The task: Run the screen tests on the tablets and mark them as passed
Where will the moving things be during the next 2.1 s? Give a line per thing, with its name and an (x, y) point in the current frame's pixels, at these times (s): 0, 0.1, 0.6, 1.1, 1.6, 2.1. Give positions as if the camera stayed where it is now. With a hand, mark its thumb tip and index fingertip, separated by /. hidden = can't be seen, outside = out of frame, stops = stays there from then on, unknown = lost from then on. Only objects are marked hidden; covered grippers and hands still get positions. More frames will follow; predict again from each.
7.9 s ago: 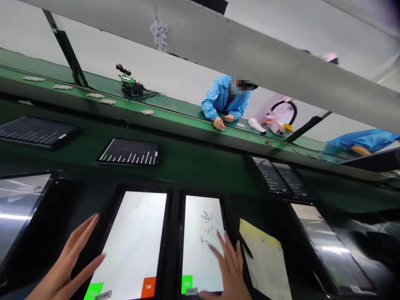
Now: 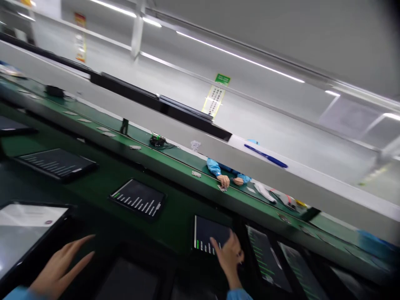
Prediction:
left hand: (96, 244)/(102, 229) (116, 228)/(116, 214) (134, 211)/(129, 200) (135, 214)/(133, 202) (151, 223)/(156, 210) (160, 222)/(162, 209)
right hand: (216, 235)/(232, 231) (233, 234)/(244, 242) unknown

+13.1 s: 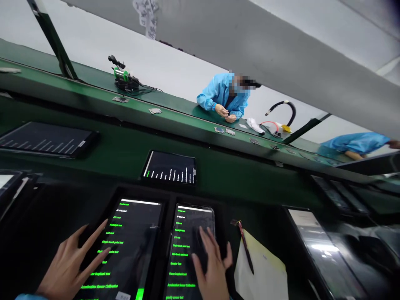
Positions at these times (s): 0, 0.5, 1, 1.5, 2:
dark red pen with charm: (247, 250) (242, 229) (247, 235) (250, 241) (250, 241)
left hand: (97, 249)/(99, 224) (101, 256)/(100, 229) (94, 265)/(97, 235) outside/(87, 263) outside/(107, 264)
right hand: (197, 252)/(204, 231) (245, 241)/(246, 228) (246, 240)/(248, 227) (185, 294)/(191, 253) outside/(180, 296)

